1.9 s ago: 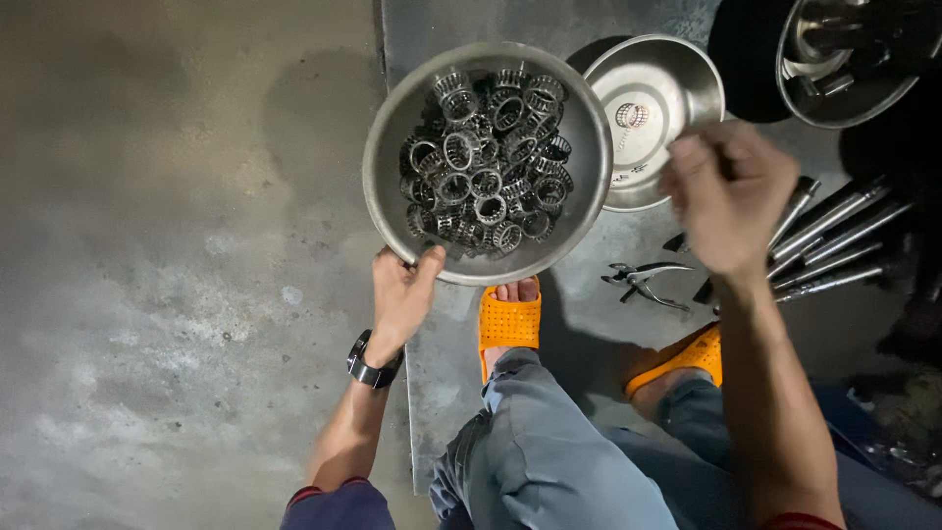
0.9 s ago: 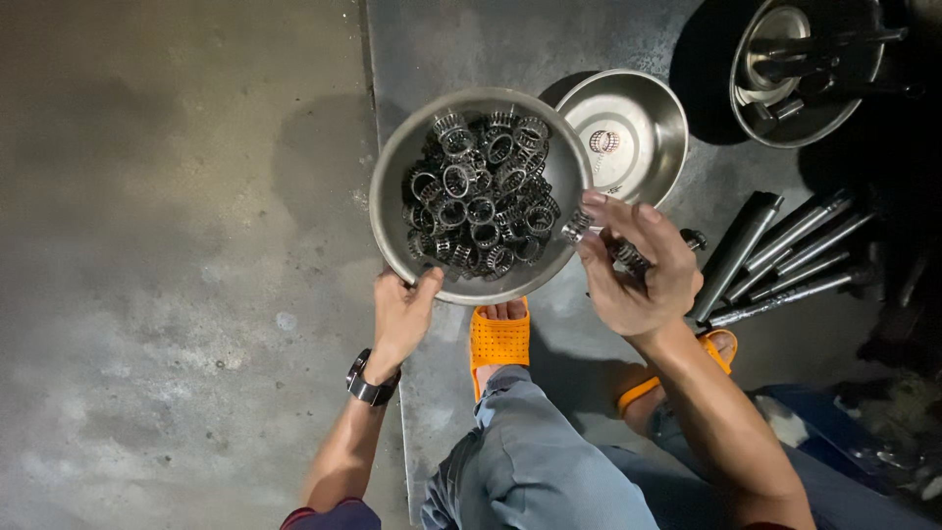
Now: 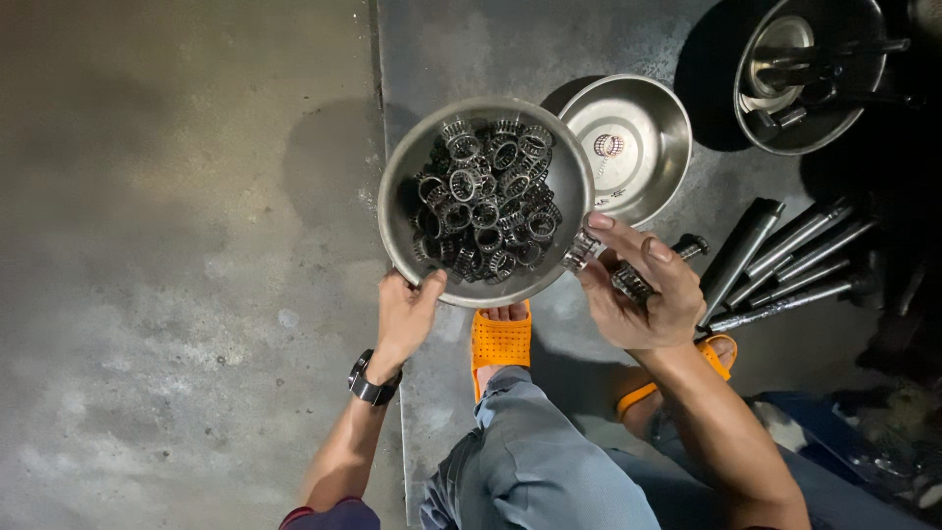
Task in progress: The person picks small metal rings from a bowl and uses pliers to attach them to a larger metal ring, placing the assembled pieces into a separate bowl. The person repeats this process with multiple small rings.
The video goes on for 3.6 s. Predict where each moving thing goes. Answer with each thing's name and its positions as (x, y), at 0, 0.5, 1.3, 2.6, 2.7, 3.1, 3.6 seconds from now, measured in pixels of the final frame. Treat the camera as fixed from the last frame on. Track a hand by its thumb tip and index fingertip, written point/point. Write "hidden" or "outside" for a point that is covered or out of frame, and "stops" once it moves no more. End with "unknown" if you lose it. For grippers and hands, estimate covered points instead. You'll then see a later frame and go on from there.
steel bowl full of metal bearing cages: (486, 203) (494, 206) (518, 208) (526, 219) (524, 218) (519, 201) (918, 223)
small slotted metal ring (bearing cage): (581, 249) (691, 259) (774, 302) (673, 259) (668, 257) (775, 161) hidden
left hand: (438, 270)/(432, 296) (449, 271)/(440, 299) (470, 275)/(462, 294) (479, 277)/(469, 304) (480, 275)/(469, 305) (483, 263)/(479, 286) (780, 265)/(758, 278)
right hand: (578, 260)/(644, 235) (683, 250)/(728, 267) (724, 291)/(812, 293) (676, 279)/(684, 226) (671, 268)/(681, 219) (829, 130)/(773, 146) outside

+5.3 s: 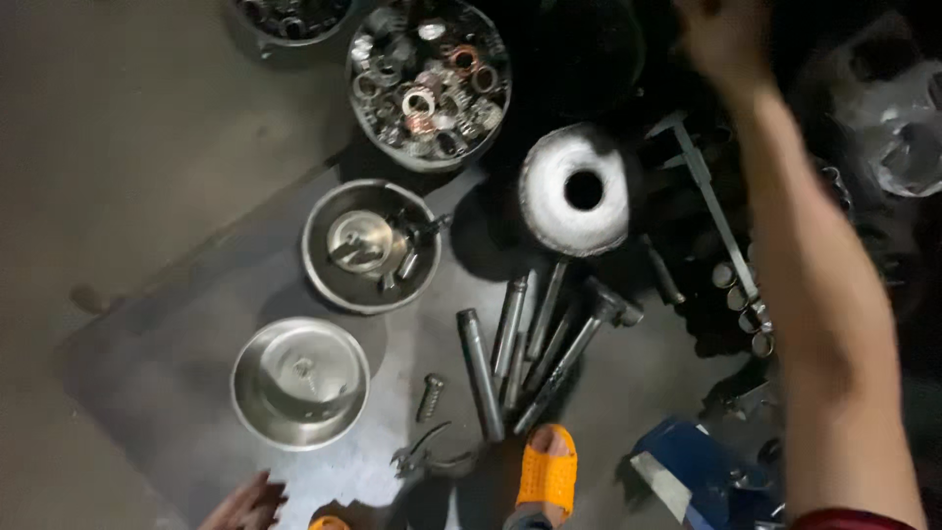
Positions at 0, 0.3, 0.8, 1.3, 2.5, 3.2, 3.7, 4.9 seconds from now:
small slotted metal ring (bearing cage): hidden (320, 499) (295, 478) (274, 460) (285, 447) (285, 445) (277, 451) (289, 434)
left hand: (267, 510)/(264, 474) (351, 482)/(341, 459) (325, 487)/(332, 478) (278, 468)/(276, 456) (290, 458)/(290, 448) (295, 453)/(290, 444) (283, 461)/(283, 449) (297, 445)/(289, 437)
right hand: outside (415, 393)/(392, 351) (316, 499)/(272, 478) (330, 408)/(330, 399) (328, 410)/(330, 394) (290, 444)/(289, 435) (342, 409)/(341, 384) (292, 432)/(306, 416)

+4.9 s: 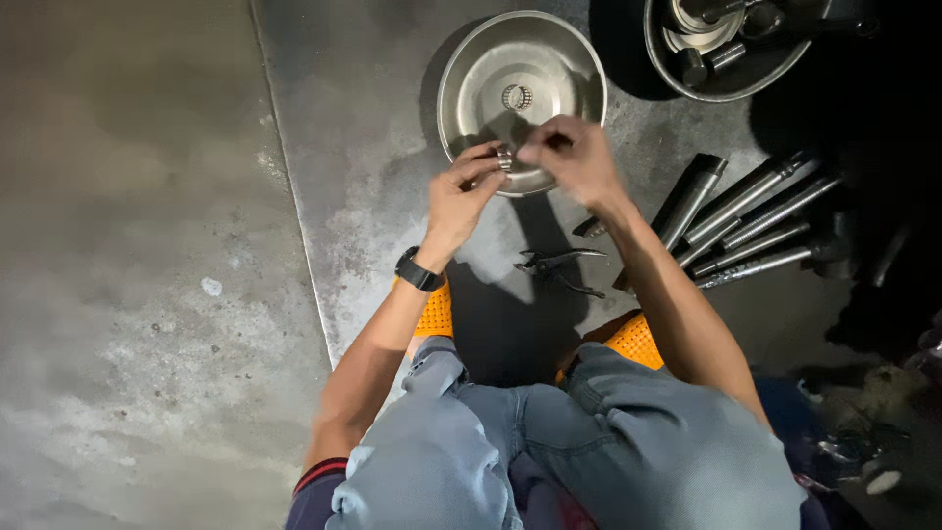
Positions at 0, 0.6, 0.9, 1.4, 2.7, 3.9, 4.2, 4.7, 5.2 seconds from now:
small slotted metal ring (bearing cage): (505, 158) (491, 152) (504, 161) (484, 148) (507, 146) (502, 142) stops
metal pliers: (553, 266) (553, 266) (553, 266) (553, 266) (564, 254) (542, 165) stops
left hand: (505, 175)/(503, 162) (498, 166)/(495, 152) (510, 172)/(505, 158) (491, 162)/(490, 149) (500, 150)/(513, 146) (500, 145)/(507, 149) stops
right hand: (517, 158)/(530, 152) (532, 154)/(534, 139) (508, 162)/(513, 151) (520, 163)/(525, 150) (551, 283)/(538, 253) (544, 184)/(561, 193) (543, 177)/(557, 181) (543, 176)/(551, 162) (538, 187)/(548, 158)

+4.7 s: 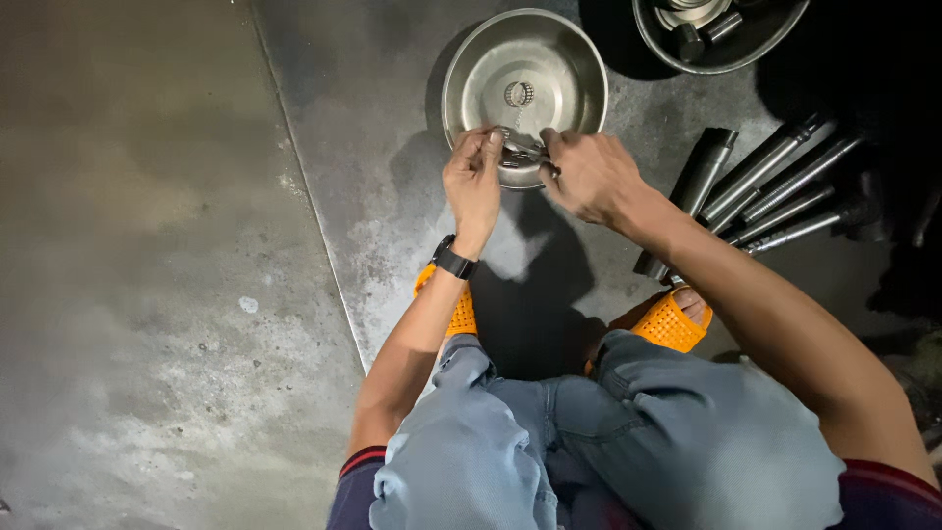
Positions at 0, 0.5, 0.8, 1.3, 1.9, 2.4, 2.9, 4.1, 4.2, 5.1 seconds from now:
metal pliers: (539, 155) (540, 157) (547, 246) (536, 250) stops
left hand: (495, 132)/(503, 154) (499, 137)/(507, 156) (477, 149)/(486, 138) (494, 156)/(498, 140) (482, 157)/(490, 146) (505, 161)/(506, 148) (495, 147)/(494, 146) (490, 145)/(487, 138) stops
right hand: (548, 166)/(555, 151) (545, 178)/(552, 148) (557, 244)/(550, 232) (550, 204)/(546, 191) (531, 158)/(536, 142) (513, 146)/(517, 132) (522, 152)/(527, 147) (519, 156)/(526, 148) (526, 161)/(529, 148) (518, 145)/(524, 141)

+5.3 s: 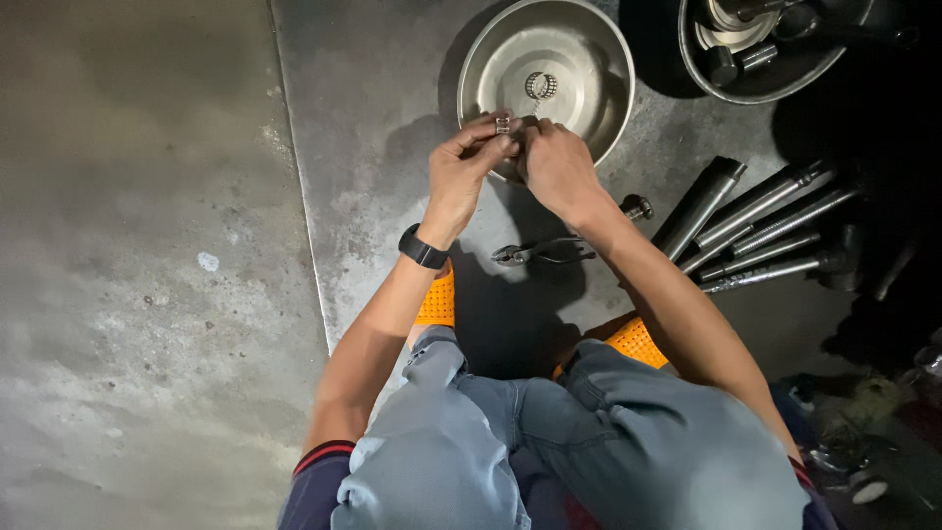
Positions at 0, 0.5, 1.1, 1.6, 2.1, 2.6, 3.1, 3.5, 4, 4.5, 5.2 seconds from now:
small slotted metal ring (bearing cage): (502, 125) (516, 130) (529, 140) (524, 132) (516, 128) (527, 133) (526, 134) (524, 134) (505, 117) (516, 128) (524, 129)
metal pliers: (533, 253) (533, 253) (533, 253) (533, 253) (552, 238) (564, 152) (563, 159) (560, 158) (553, 230) (529, 255) (533, 256)
left hand: (511, 138)/(511, 128) (523, 144)/(520, 132) (532, 158)/(535, 146) (524, 144)/(525, 134) (510, 132)/(519, 140) (527, 138)/(532, 142) (523, 136)/(525, 148) (522, 133)/(522, 151) (507, 128)/(510, 127) (508, 136)/(518, 132) (515, 137)/(522, 137)
right hand: (528, 152)/(532, 140) (539, 137)/(540, 130) (527, 144)/(537, 134) (547, 168)/(551, 163) (548, 260)/(555, 262) (567, 172)/(580, 179) (569, 166)/(576, 168) (567, 174)/(570, 163) (562, 233)/(556, 213) (535, 257)/(533, 249) (539, 261)/(536, 250)

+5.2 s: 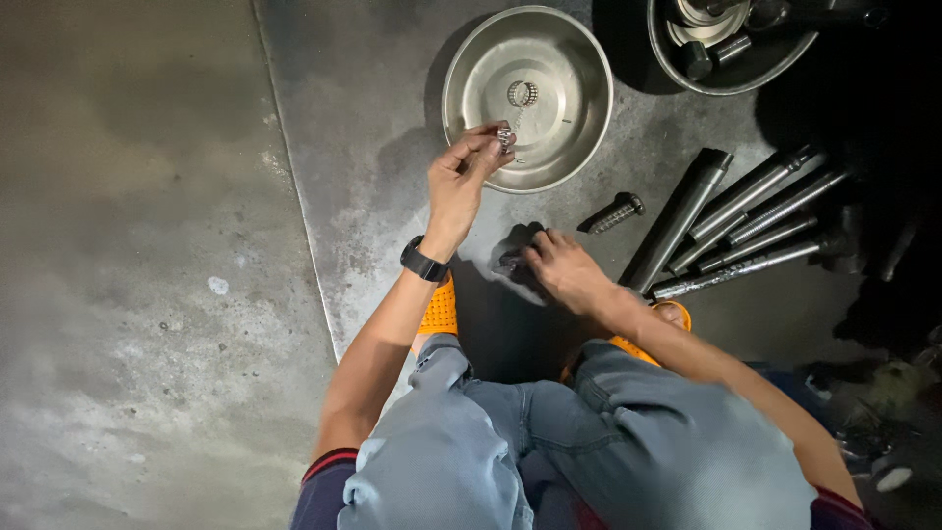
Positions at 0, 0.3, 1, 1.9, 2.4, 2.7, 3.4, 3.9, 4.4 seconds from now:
metal pliers: (527, 259) (571, 204) (550, 172) (534, 254) stops
right hand: (534, 264)/(530, 253) (545, 215)/(560, 217) (553, 194)/(564, 189) (576, 119)/(579, 127) (519, 141)/(523, 124) (522, 145)/(527, 130) (526, 159)/(528, 147) (529, 161)/(531, 151) (539, 157)/(539, 145)

